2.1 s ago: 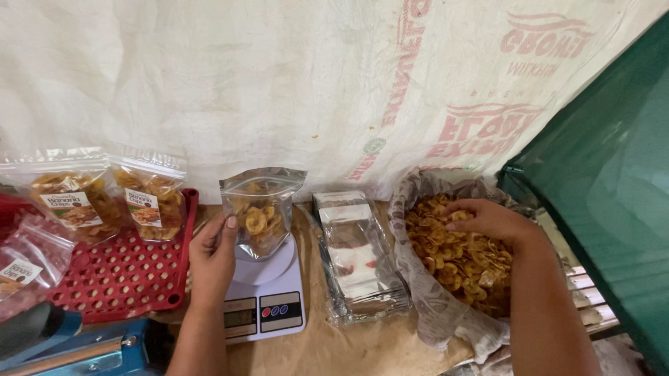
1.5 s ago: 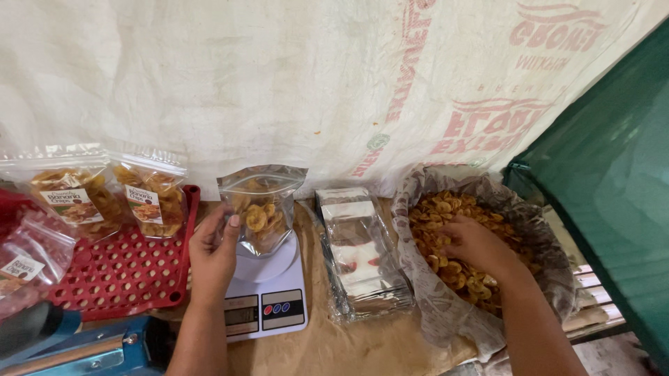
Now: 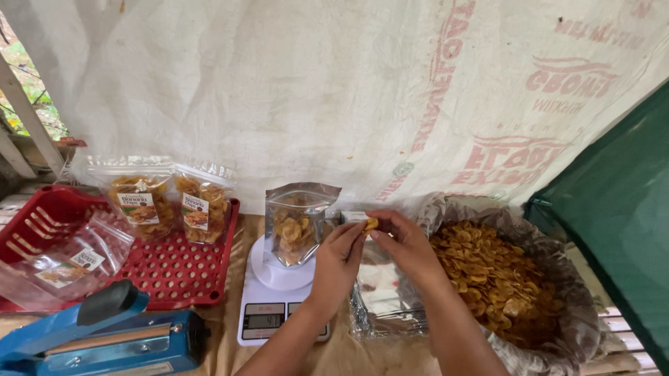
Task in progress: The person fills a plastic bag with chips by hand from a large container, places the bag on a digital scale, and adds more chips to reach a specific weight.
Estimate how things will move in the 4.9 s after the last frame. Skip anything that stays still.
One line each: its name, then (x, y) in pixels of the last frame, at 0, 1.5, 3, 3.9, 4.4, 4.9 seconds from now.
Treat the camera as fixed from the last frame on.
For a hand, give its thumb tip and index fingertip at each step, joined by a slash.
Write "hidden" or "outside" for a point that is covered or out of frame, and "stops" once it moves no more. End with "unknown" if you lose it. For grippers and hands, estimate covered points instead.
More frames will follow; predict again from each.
yellow banana chip: (371, 223) (363, 240) (314, 177) hidden hidden hidden
left hand: (363, 239)/(366, 222) (355, 241)/(364, 242) (259, 213)/(259, 210) (260, 212)/(256, 203) stops
right hand: (373, 234)/(368, 216) (371, 245)/(367, 239) (312, 170)/(302, 168) (474, 238)/(463, 227) (404, 177)/(398, 166) (377, 157)/(367, 145)

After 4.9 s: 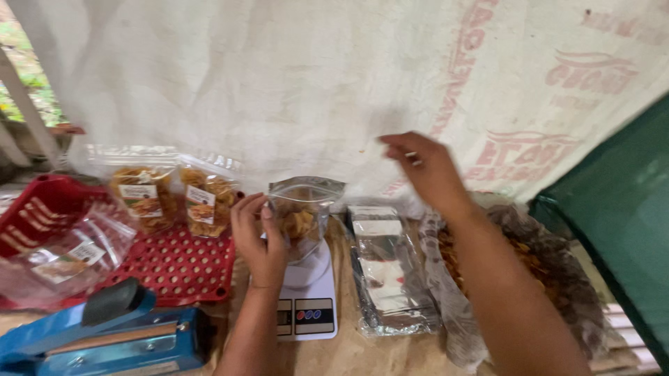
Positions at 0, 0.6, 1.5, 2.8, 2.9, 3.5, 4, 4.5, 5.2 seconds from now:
right hand: (390, 155)/(380, 142) (479, 231)/(479, 225) (469, 205)/(466, 200) (455, 222)/(461, 220) (450, 239)/(453, 236) (508, 250)/(500, 248) (474, 252)/(468, 248) (466, 249)/(460, 240) (472, 232)/(471, 228)

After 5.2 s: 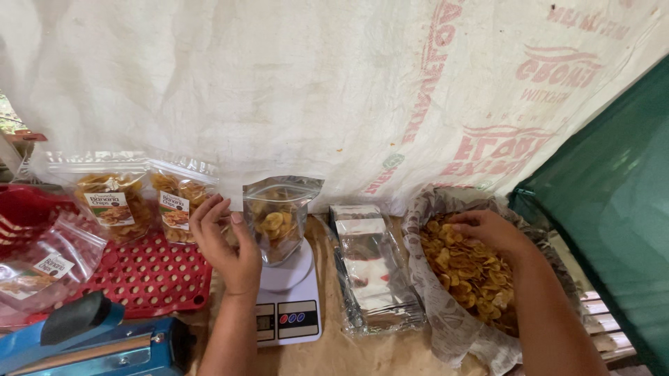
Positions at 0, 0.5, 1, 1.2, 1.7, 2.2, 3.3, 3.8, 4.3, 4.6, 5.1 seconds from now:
yellow banana chip: (448, 230) (407, 207) (278, 179) hidden hidden hidden hidden hidden hidden hidden hidden
yellow banana chip: hidden hidden hidden hidden hidden hidden hidden hidden hidden (440, 202) (357, 238)
left hand: (234, 213)/(227, 199) (274, 237)/(260, 224) (238, 218)/(230, 204) (241, 218)/(236, 206) (240, 215)/(238, 207) (239, 214)/(238, 206) (237, 212)/(236, 205) (236, 212)/(234, 205) (236, 213)/(235, 206) (249, 221)/(240, 209) (345, 251)/(346, 237)
right hand: (452, 229)/(451, 224) (412, 199)/(406, 193) (284, 177)/(273, 164) (293, 178)/(282, 164) (434, 259)/(430, 242) (458, 240)/(454, 231) (456, 234)/(461, 230) (438, 228)/(445, 217) (454, 220)/(453, 217) (448, 202)/(442, 197) (367, 240)/(361, 232)

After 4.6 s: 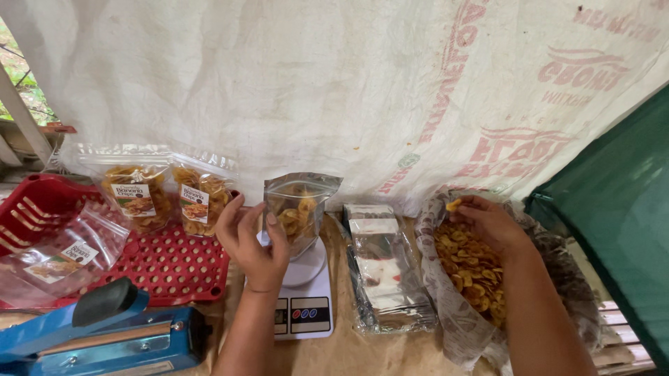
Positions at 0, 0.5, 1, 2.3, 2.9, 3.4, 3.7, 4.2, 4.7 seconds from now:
yellow banana chip: (454, 206) (372, 238) (373, 246) hidden hidden hidden hidden hidden hidden
left hand: (269, 218)/(262, 206) (361, 251)/(363, 236) (364, 261)/(367, 247) (250, 211)/(255, 202) (256, 210)/(256, 203) (256, 207)/(256, 200) (253, 209)/(253, 201) (257, 207)/(257, 200) (250, 208)/(252, 201)
right hand: (461, 206)/(455, 201) (381, 240)/(375, 232) (379, 249)/(371, 234) (300, 172)/(287, 158) (444, 259)/(439, 244) (481, 256)/(478, 240) (435, 250)/(437, 226) (458, 248)/(459, 231) (465, 264)/(461, 260)

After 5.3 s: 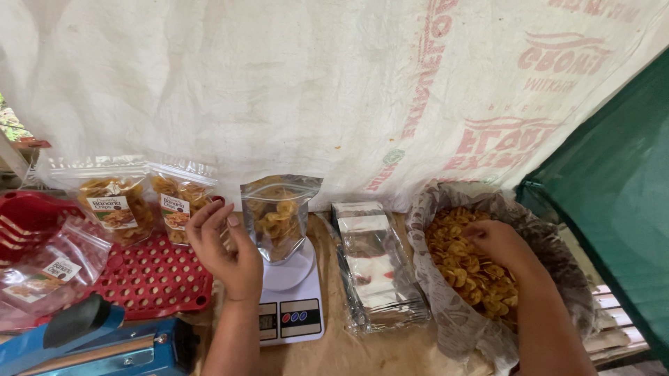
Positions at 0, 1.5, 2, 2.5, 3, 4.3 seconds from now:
left hand: (232, 216)/(230, 205) (249, 211)/(254, 207) (247, 211)/(250, 204) (248, 211)/(248, 205) (236, 208)/(240, 201) (243, 209)/(245, 200)
right hand: (472, 240)/(466, 231) (312, 212)/(309, 201) (314, 203)/(314, 200) (412, 191)/(408, 185) (461, 259)/(457, 245) (308, 165)/(298, 154)

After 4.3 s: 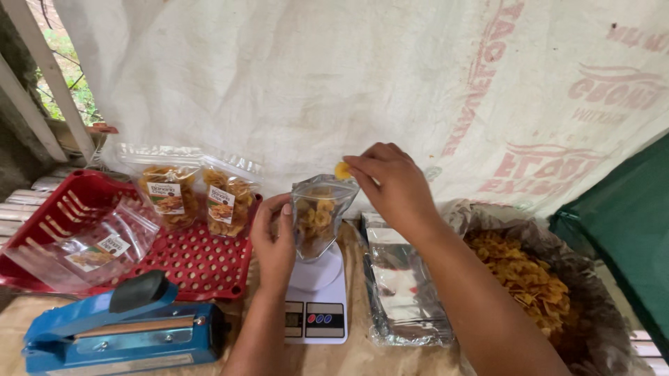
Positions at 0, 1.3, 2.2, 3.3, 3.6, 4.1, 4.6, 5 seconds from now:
yellow banana chip: hidden (518, 231) (511, 252) (513, 250) (443, 216) hidden hidden hidden
right hand: (354, 171)/(345, 160) (524, 231)/(522, 230) (517, 257)/(517, 255) (528, 243)/(526, 248) (448, 213)/(441, 215) (321, 179)/(317, 173) (307, 166)/(296, 165) (456, 217)/(457, 213)

